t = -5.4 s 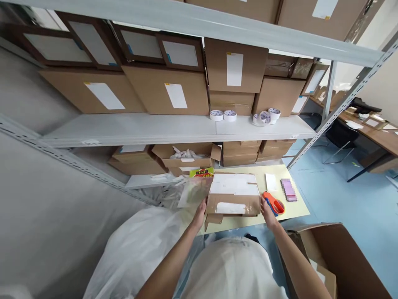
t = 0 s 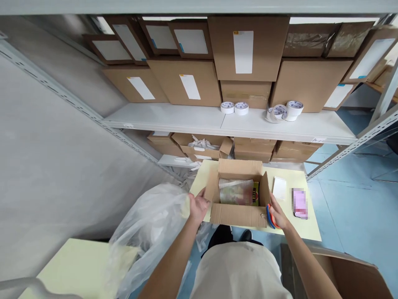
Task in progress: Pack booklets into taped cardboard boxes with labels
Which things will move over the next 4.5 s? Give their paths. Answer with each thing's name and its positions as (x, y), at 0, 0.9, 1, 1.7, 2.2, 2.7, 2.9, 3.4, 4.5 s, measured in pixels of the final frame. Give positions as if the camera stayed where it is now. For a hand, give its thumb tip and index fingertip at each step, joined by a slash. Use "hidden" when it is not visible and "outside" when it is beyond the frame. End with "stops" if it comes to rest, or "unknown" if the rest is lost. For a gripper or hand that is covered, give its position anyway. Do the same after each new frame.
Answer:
small cardboard box: (239, 194) (238, 191) (239, 190) (232, 194) (234, 195) (234, 195) (232, 197) (225, 200) (233, 198)
orange and blue tape dispenser: (271, 216) (271, 216) (271, 216) (271, 216) (264, 210) (255, 193) (250, 184) (230, 191) (249, 193)
right hand: (268, 206)/(265, 190) (263, 185)/(268, 179) (265, 175)/(266, 171) (253, 194)/(255, 188) (268, 203)/(271, 201) unknown

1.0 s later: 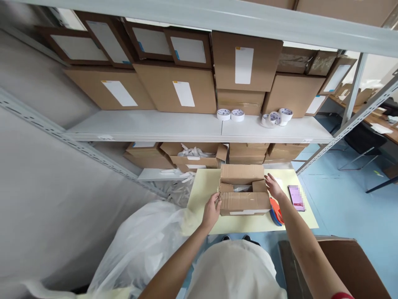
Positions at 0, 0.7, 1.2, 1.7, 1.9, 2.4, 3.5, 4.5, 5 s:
small cardboard box: (244, 194) (238, 199) (241, 199) (241, 199) (240, 202) (236, 205) (239, 203) (238, 202) (237, 199)
orange and blue tape dispenser: (276, 213) (276, 213) (273, 209) (266, 193) (262, 185) (245, 194) (259, 194) (275, 196) (277, 194)
left hand: (219, 200)/(219, 193) (222, 188)/(222, 182) (236, 215)/(233, 191) (236, 215)/(232, 192) (235, 219)/(231, 195) (232, 186)/(235, 189) (213, 198)/(213, 193) (227, 222)/(227, 190) (266, 217)/(261, 191)
right hand: (267, 176)/(266, 172) (259, 195)/(259, 189) (272, 202)/(274, 200) unknown

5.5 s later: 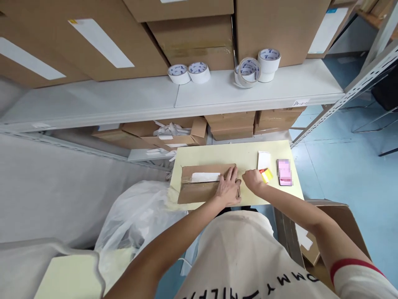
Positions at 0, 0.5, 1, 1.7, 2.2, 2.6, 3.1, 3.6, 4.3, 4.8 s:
small cardboard box: (209, 184) (208, 182) (210, 182) (210, 186) (214, 180) (215, 176) (206, 179) stops
orange and blue tape dispenser: (264, 175) (265, 179) (265, 185) (265, 185) (265, 185) (265, 185) (265, 185) (261, 188) (250, 213) (249, 204)
left hand: (240, 198)/(239, 183) (227, 185)/(218, 170) (188, 191)/(185, 187) (184, 181)/(184, 178) (182, 189)/(186, 183) (183, 185)/(185, 178) (211, 178)/(212, 170) (256, 171)/(256, 164) (253, 197)/(248, 198) (245, 184)/(240, 185)
right hand: (243, 182)/(245, 180) (267, 187)/(263, 178) (246, 195)/(249, 176) (224, 172)/(227, 174) (226, 195)/(234, 182) (227, 192)/(237, 180) (252, 195)/(261, 185) (265, 195)/(262, 193) (254, 223)/(252, 221) (255, 203)/(246, 213)

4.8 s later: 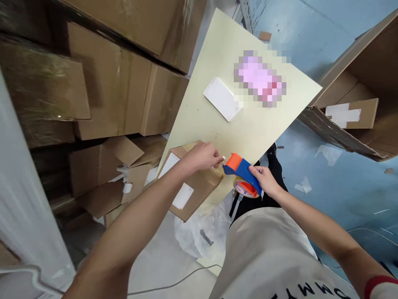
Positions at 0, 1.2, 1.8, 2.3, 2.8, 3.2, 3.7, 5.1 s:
small cardboard box: (190, 181) (186, 179) (183, 182) (185, 181) (179, 182) (180, 182) (186, 180) (170, 187)
orange and blue tape dispenser: (243, 174) (228, 185) (194, 147) (249, 199) (205, 148) (227, 163) (205, 156) hidden
left hand: (219, 157)/(212, 166) (203, 180)/(202, 168) (181, 162)/(163, 143) (179, 160)/(158, 142) (171, 177)/(151, 164) (175, 169)/(155, 156) (163, 180)/(140, 180) (175, 179)/(151, 169)
right hand: (249, 166)/(252, 179) (233, 175)/(231, 188) (201, 154)/(188, 135) (258, 207)/(244, 183) (208, 153)/(200, 139) (239, 173)/(224, 152) (212, 167)/(202, 146) unknown

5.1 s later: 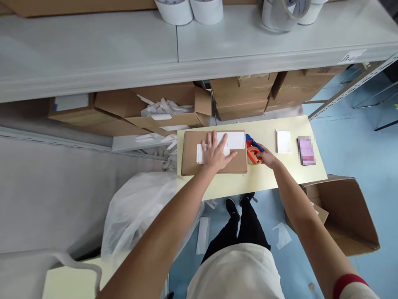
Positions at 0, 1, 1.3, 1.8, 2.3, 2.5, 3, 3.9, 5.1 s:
small cardboard box: (215, 153) (214, 153) (214, 153) (214, 153) (214, 153) (214, 153) (214, 153) (230, 167) (228, 156)
orange and blue tape dispenser: hidden (248, 198) (237, 210) (251, 118) (252, 14) (248, 14) (252, 13) stops
left hand: (235, 151)/(225, 133) (225, 215)/(223, 201) (235, 237)/(231, 213) (238, 119)/(230, 120) (253, 7)/(249, 24) (253, 30)/(240, 26) unknown

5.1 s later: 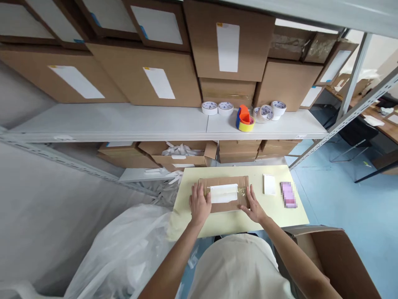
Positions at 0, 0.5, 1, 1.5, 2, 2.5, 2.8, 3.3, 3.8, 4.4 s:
white label sheet: hidden (268, 183) (268, 183) (268, 183) (269, 180) (266, 177) (258, 177) (253, 182) (261, 180) (241, 188)
left hand: (208, 193)/(203, 183) (264, 194)/(266, 188) (262, 195)/(261, 192) (262, 194)/(261, 191) (266, 189)/(268, 183) (265, 174)/(262, 177) (260, 172)/(258, 165) (264, 177)/(264, 183) (262, 171)/(262, 174) (240, 190)/(238, 190)
right hand: (241, 206)/(247, 187) (270, 193)/(267, 185) (272, 194)/(266, 192) (273, 192)/(268, 193) (270, 187)/(271, 189) (273, 180)/(270, 179) (267, 179)/(266, 186) (268, 184)/(266, 189) (274, 186)/(273, 176) (244, 198)/(244, 187)

